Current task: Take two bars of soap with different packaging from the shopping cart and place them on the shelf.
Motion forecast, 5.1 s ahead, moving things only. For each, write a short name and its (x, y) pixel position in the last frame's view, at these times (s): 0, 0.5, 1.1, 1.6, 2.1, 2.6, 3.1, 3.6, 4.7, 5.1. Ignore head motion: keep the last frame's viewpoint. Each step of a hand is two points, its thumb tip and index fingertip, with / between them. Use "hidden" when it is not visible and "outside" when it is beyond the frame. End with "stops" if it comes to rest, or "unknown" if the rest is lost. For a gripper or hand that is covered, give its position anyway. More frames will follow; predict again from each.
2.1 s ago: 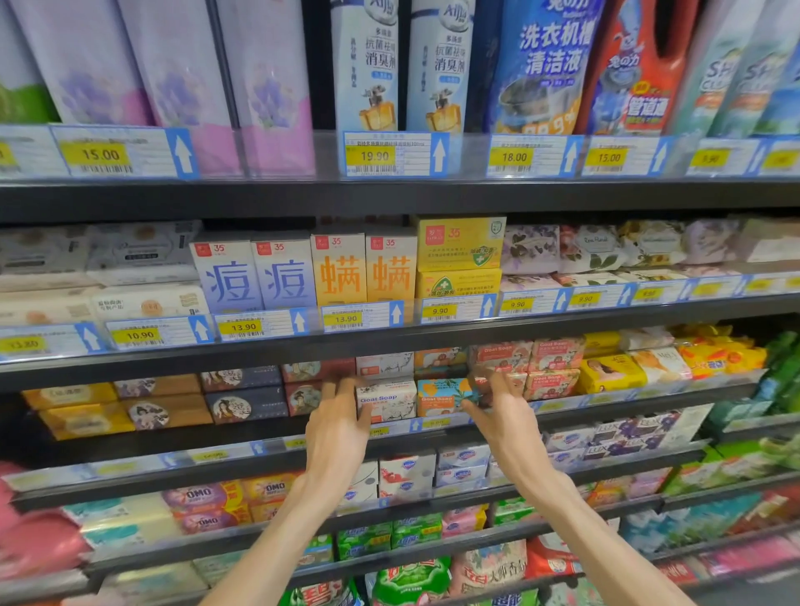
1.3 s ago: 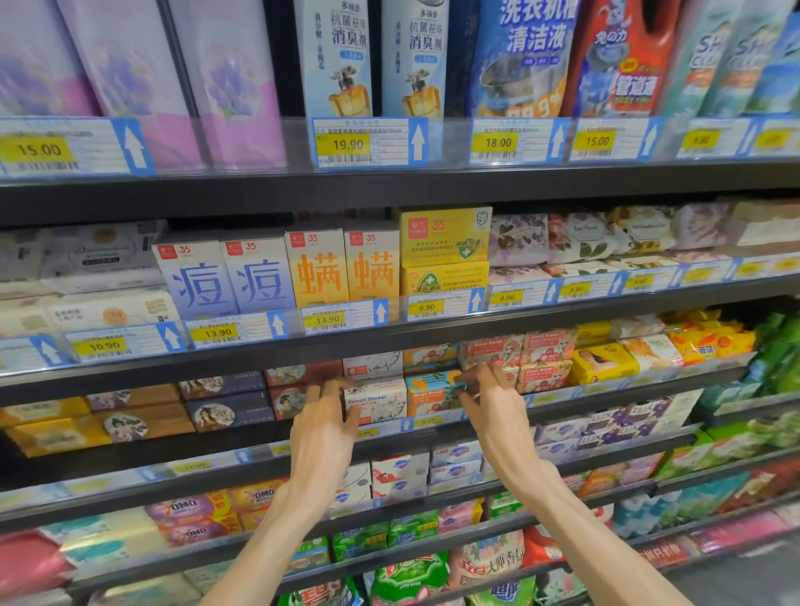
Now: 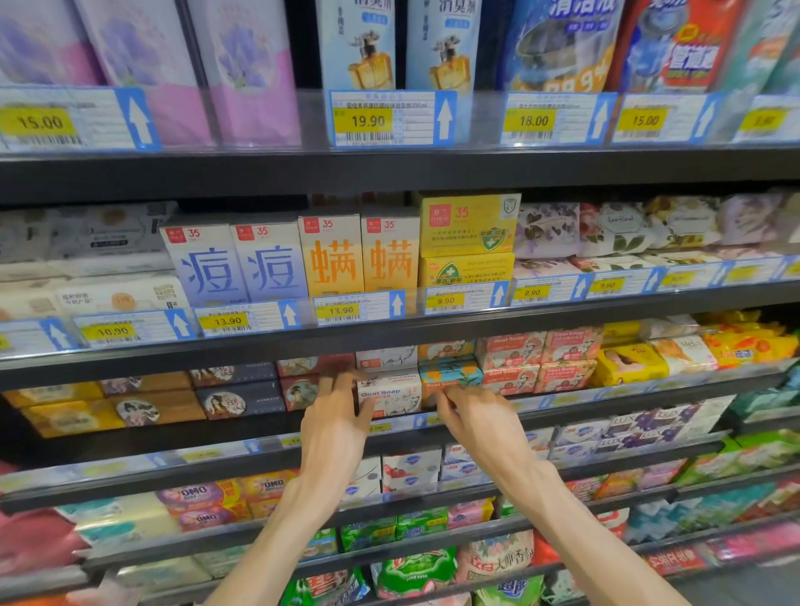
left hand: (370, 394)/(356, 377) (368, 397)/(359, 378) (239, 591)/(217, 534) unknown
right hand: (444, 395)/(456, 416) (445, 405)/(445, 405) (318, 559)/(309, 503) outside unknown

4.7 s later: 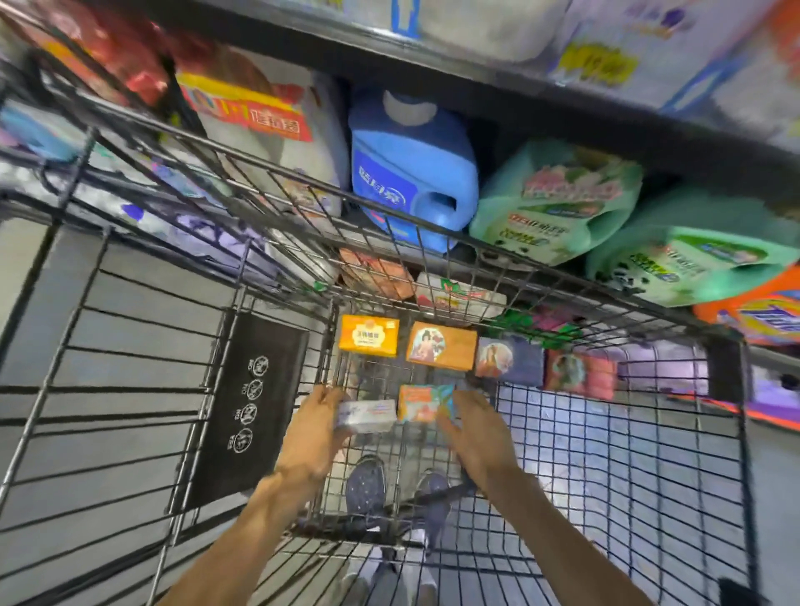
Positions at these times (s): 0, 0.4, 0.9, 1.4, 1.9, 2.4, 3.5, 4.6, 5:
white Goat Soap box: (366, 416) (362, 424) (379, 420) outside hidden hidden hidden hidden hidden
teal and orange soap box: (426, 402) (423, 406) (449, 421) outside hidden hidden hidden hidden hidden
left hand: (350, 429)/(349, 400) (351, 439)/(342, 410) (366, 441)/(351, 402) outside/(755, 503) unknown
right hand: (439, 415)/(451, 399) (422, 416)/(447, 385) (466, 435)/(475, 415) outside unknown

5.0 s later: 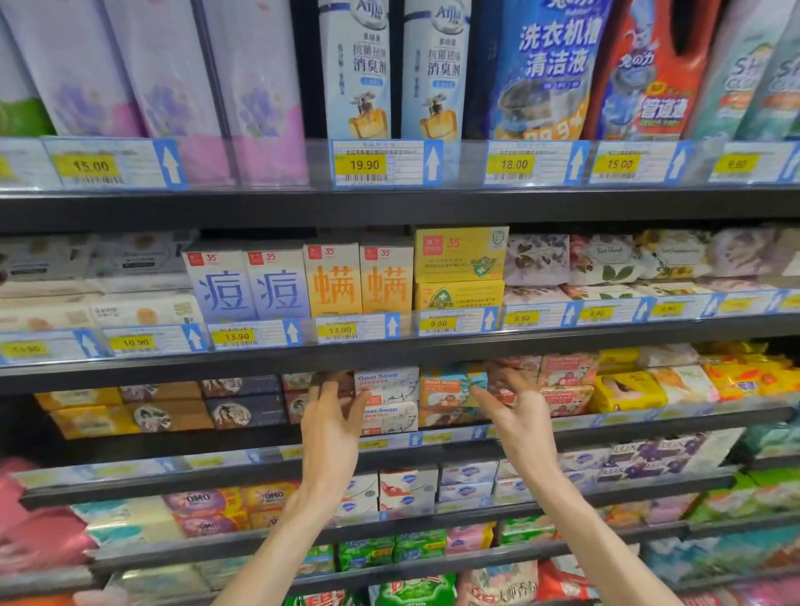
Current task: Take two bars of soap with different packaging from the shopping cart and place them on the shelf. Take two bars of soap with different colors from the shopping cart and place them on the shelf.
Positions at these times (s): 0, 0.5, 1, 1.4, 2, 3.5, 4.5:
left hand: (364, 392)/(351, 382) (360, 393)/(349, 373) (363, 394)/(348, 372) (364, 393)/(350, 373) (310, 475)/(304, 446) unknown
right hand: (472, 386)/(485, 368) (470, 388)/(482, 368) (453, 392)/(482, 372) (456, 388)/(483, 377) (382, 467)/(380, 447) unknown

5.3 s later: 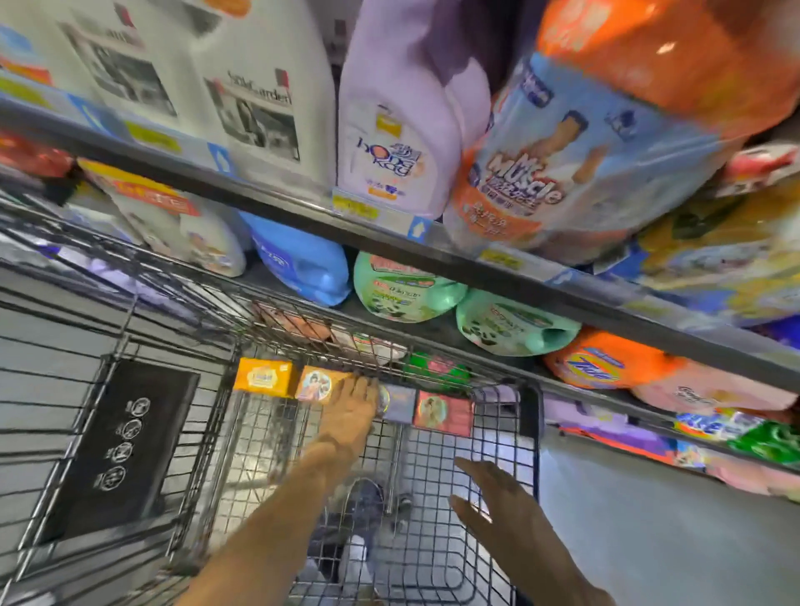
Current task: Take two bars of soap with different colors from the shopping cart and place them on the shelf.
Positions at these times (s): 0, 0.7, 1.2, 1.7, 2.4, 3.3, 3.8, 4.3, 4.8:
dark blue soap box: (396, 402) (384, 404) (346, 430) (350, 429) (510, 438) hidden hidden outside outside
pink soap box: (444, 414) (444, 414) (437, 412) (437, 416) (650, 519) hidden hidden hidden outside
left hand: (362, 426)/(368, 383) (380, 419)/(371, 382) (330, 451)/(325, 419) (332, 447)/(323, 410) (514, 487)/(468, 383) unknown
right hand: (452, 492)/(455, 451) (455, 424)/(466, 420) (442, 419)/(453, 409) (446, 418)/(451, 409) (696, 601)/(701, 541) unknown

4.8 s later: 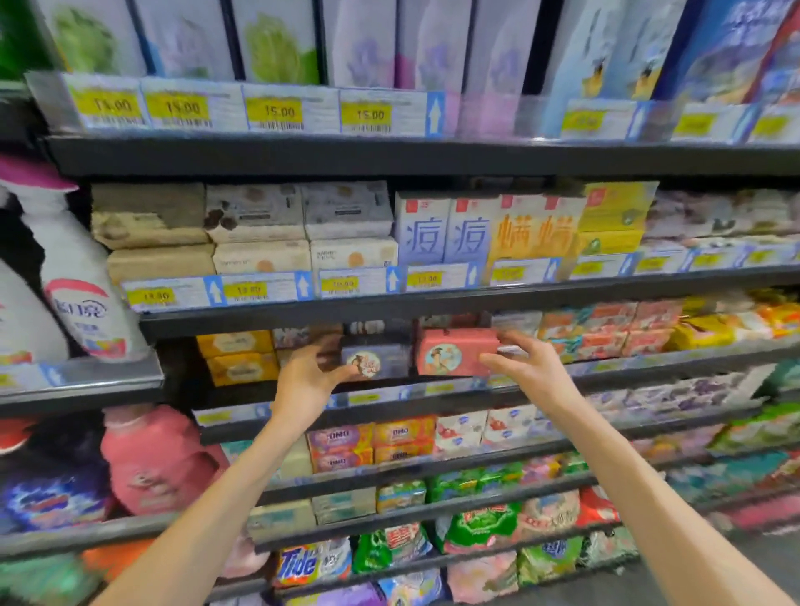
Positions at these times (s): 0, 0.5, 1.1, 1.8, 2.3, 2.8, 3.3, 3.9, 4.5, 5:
left hand: (358, 366)/(338, 346) (360, 370)/(341, 353) (357, 370)/(337, 356) (365, 369)/(345, 354) (366, 371)/(346, 352) (328, 429)/(311, 397) outside unknown
right hand: (485, 361)/(490, 343) (478, 362)/(482, 347) (470, 360)/(478, 337) (474, 363)/(479, 352) (476, 365)/(480, 361) (402, 401)/(400, 381) outside unknown

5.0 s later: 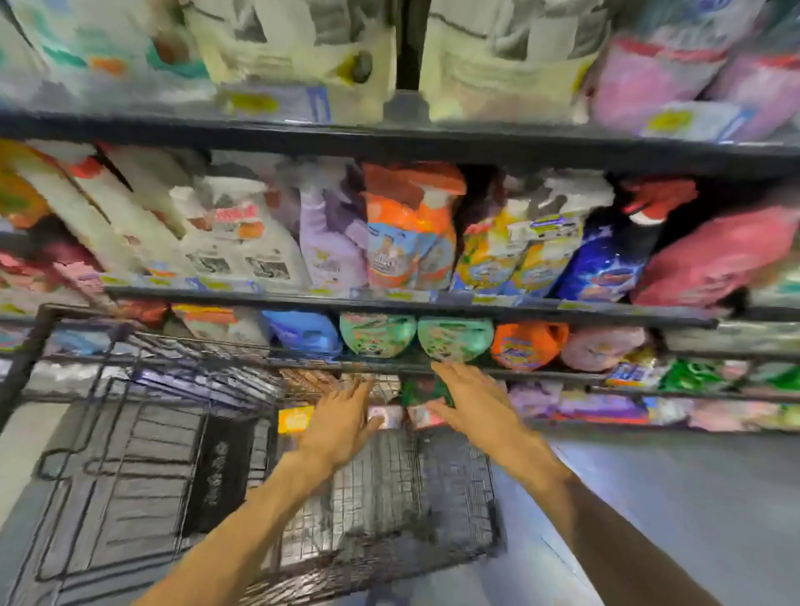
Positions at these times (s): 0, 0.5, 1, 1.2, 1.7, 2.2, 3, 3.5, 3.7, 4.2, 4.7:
dark blue soap box: (385, 417) (385, 417) (385, 417) (393, 437) (359, 450) (361, 457) (478, 391) outside outside outside outside
pink soap box: (428, 414) (428, 414) (428, 414) (428, 414) (419, 423) (418, 431) (565, 439) outside outside outside outside
left hand: (379, 415)/(370, 380) (375, 430)/(385, 399) (369, 435)/(383, 412) (381, 456)/(382, 429) (359, 466)/(353, 448) (352, 475)/(350, 455) (457, 398)/(457, 368) outside outside outside outside
right hand: (429, 401)/(434, 359) (426, 439)/(433, 416) (422, 440)/(431, 421) (419, 419)/(435, 403) (412, 425)/(435, 396) (428, 424)/(431, 421) (586, 466)/(608, 437) outside outside outside outside

